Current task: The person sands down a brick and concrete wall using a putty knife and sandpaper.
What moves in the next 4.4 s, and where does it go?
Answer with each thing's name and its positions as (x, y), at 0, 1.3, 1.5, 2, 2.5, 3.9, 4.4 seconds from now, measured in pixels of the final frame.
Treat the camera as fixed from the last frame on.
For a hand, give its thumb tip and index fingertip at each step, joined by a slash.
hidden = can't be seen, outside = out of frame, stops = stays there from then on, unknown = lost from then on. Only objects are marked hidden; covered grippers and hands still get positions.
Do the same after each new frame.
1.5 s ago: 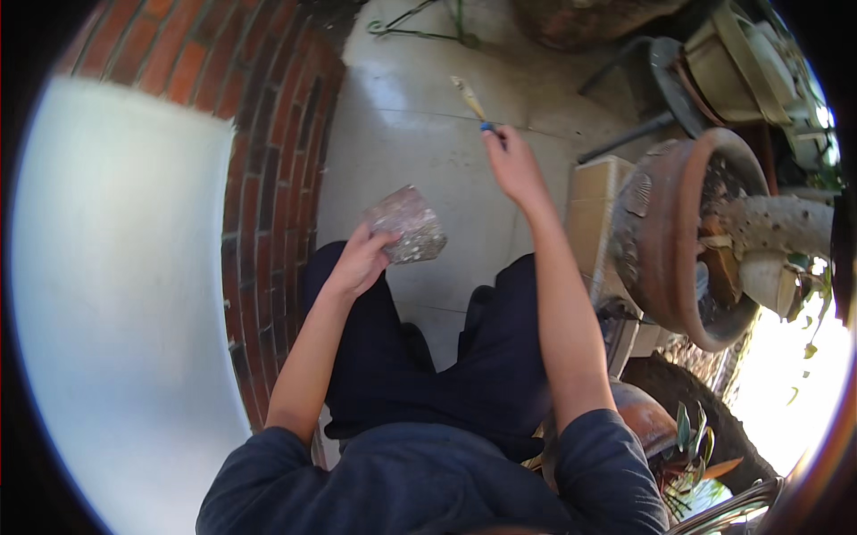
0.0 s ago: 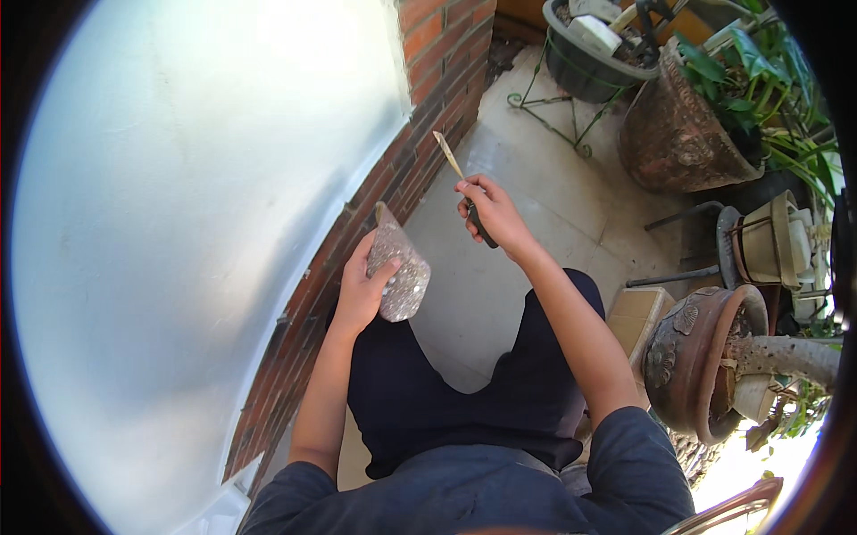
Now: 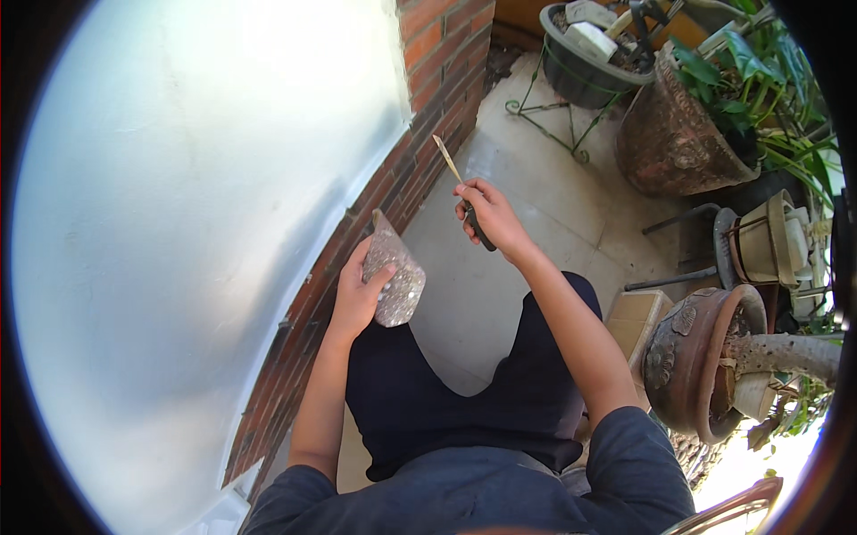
putty knife with blue and black handle: (462, 187) (560, 162) (577, 145) (569, 73) (536, 48) (504, 24) (504, 21)
worn piece of sandpaper: (395, 273) (470, 166) (501, 153) (495, 117) (492, 96) (462, 102) (460, 102)
left hand: (394, 266)/(387, 236) (469, 144)/(454, 124) (496, 129)/(482, 112) (488, 104)/(485, 94) (487, 84)/(477, 76) (458, 93)/(442, 84) (455, 94)/(439, 86)
right hand: (458, 188)/(456, 196) (560, 166)/(550, 170) (576, 149)/(567, 151) (569, 78)/(568, 82) (539, 59)/(536, 58) (507, 28)/(507, 27) (508, 27)/(508, 25)

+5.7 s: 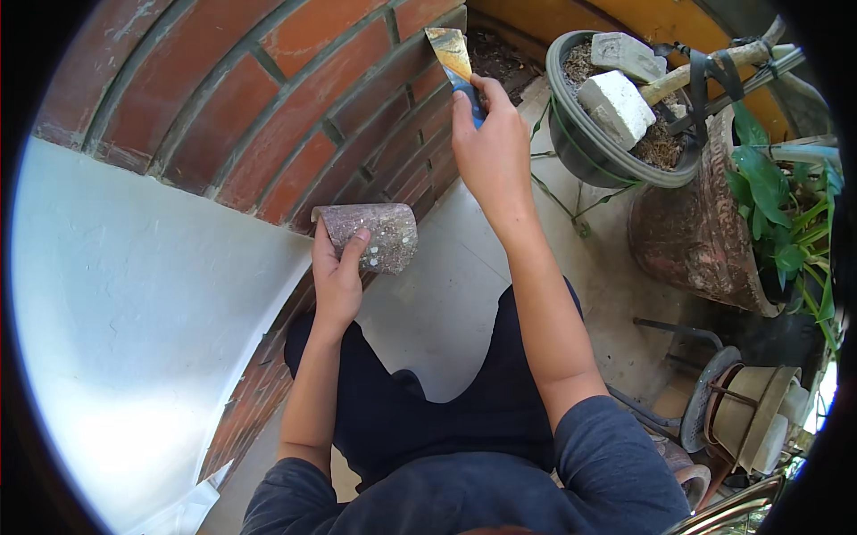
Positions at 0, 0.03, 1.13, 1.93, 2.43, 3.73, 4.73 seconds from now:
putty knife with blue and black handle: (462, 83) (461, 86) (411, 56) (424, 42) (432, 39) (450, 16) (415, 158)
worn piece of sandpaper: (371, 235) (370, 236) (382, 250) (382, 251) (381, 253) (381, 257) (461, 191)
left hand: (359, 230)/(351, 209) (359, 230)/(351, 209) (374, 241)/(369, 224) (376, 243)/(370, 226) (376, 245)/(370, 229) (377, 246)/(371, 230) (418, 181)/(432, 182)
right hand: (461, 96)/(470, 88) (461, 98)/(470, 90) (411, 74)/(415, 59) (423, 57)/(421, 49) (429, 56)/(431, 43) (456, 31)/(468, 24) (491, 188)/(502, 142)

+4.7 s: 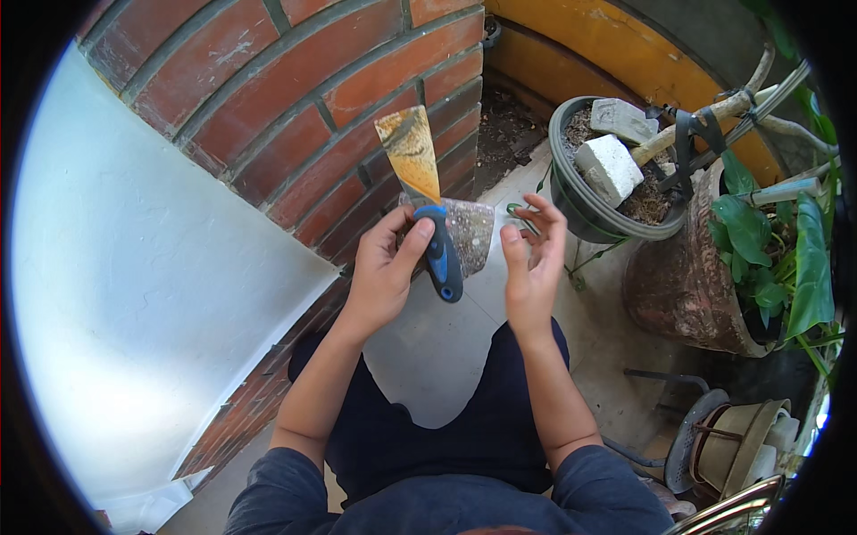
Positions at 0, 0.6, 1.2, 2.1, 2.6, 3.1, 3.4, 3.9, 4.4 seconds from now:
putty knife with blue and black handle: (427, 205) (415, 284) (426, 301) (359, 322) (333, 321) (318, 323) (303, 315) (303, 307) (250, 311)
worn piece of sandpaper: (462, 234) (436, 293) (410, 290) (467, 118) (452, 122) (455, 110) stops
left hand: (428, 222)/(439, 226) (416, 304)/(410, 297) (420, 329)/(410, 312) (362, 334)/(367, 335) (332, 330)/(342, 334) (312, 335)/(325, 338) (299, 326)/(315, 328) (296, 319)/(314, 321) (242, 328)/(271, 319)
right hand: (486, 233)/(499, 197) (433, 269)/(418, 280) (437, 285)/(418, 295) (489, 144)/(474, 96) (471, 140)/(452, 96) (486, 122)/(453, 98) stops

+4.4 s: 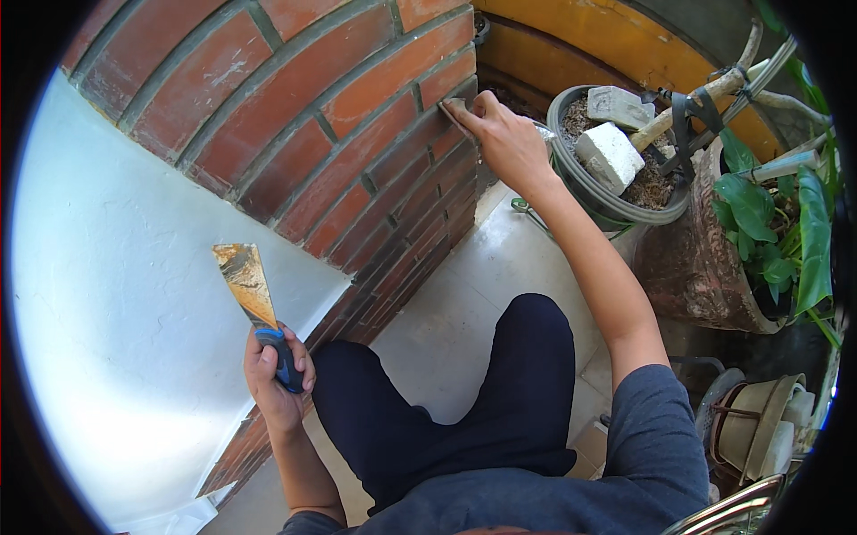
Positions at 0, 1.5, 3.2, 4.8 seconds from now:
putty knife with blue and black handle: (266, 325) (351, 338) (366, 333) (352, 329)
left hand: (260, 342)/(288, 332) (346, 356)/(364, 349) (365, 349)/(376, 344) (353, 346)/(363, 340)
right hand: (484, 125)/(449, 103) (484, 125)/(449, 102) (465, 131)/(468, 92) (465, 135)/(466, 95)

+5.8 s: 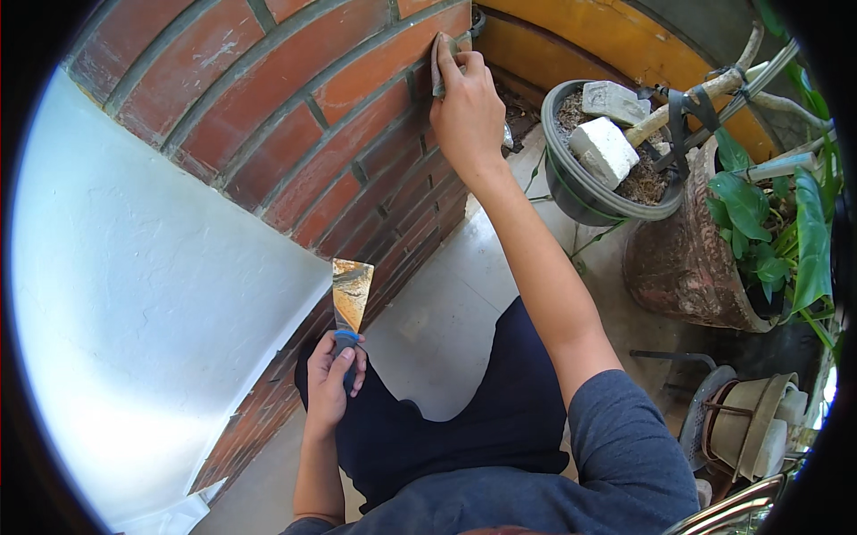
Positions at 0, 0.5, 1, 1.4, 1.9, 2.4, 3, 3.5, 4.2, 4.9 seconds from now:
putty knife with blue and black handle: (348, 329) (361, 334) (359, 331) (373, 323) (384, 318) (384, 319) (384, 318) (425, 299) (394, 316) (366, 328)
worn piece of sandpaper: (438, 64) (427, 63) (433, 51) (424, 60) (425, 36) (420, 41) (420, 40) (423, 42) (436, 42) (429, 41)
left hand: (349, 347)/(360, 338) (363, 352)/(373, 344) (360, 349)/(369, 342) (374, 336)/(381, 333) (384, 332)/(389, 329) (385, 333)/(390, 330) (385, 332)/(390, 330) (406, 307)/(411, 300) (377, 336)/(391, 329) (350, 349)/(370, 340)
right hand: (446, 83)/(440, 39) (436, 85)/(432, 40) (442, 73)/(439, 26) (436, 86)/(426, 33) (455, 56)/(424, 21) (458, 55)/(423, 31) (455, 55)/(415, 31) (454, 57)/(418, 30) (464, 57)/(430, 29) (459, 55)/(422, 20)

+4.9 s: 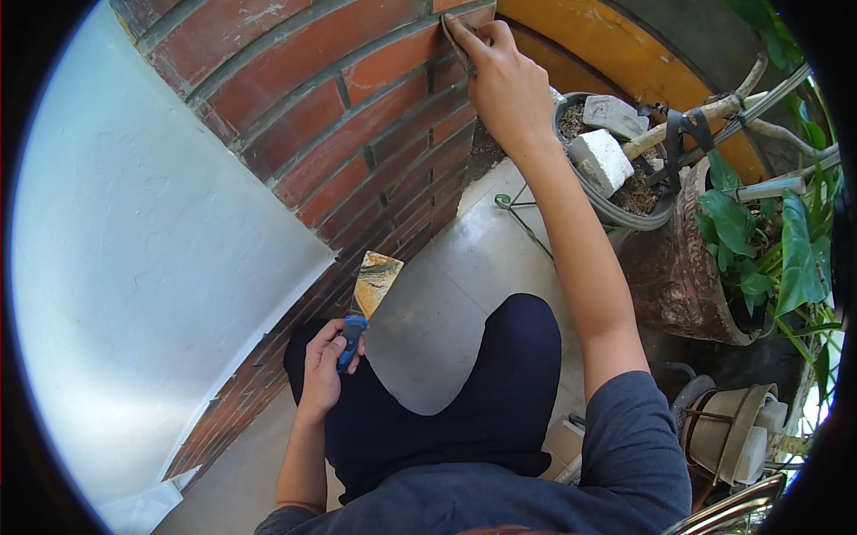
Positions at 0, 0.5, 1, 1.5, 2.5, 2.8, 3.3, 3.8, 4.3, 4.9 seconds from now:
worn piece of sandpaper: (454, 40) (452, 47) (450, 43) (449, 48) (435, 28) (410, 24) (420, 1) (408, 31) (405, 32) (399, 1)
right hand: (480, 58)/(450, 19) (476, 63)/(449, 24) (472, 64)/(448, 25) (470, 64)/(447, 27) (447, 55)/(441, 3) (422, 43)/outside (436, 24)/outside (418, 44)/outside (418, 52)/(422, 5) (417, 24)/outside

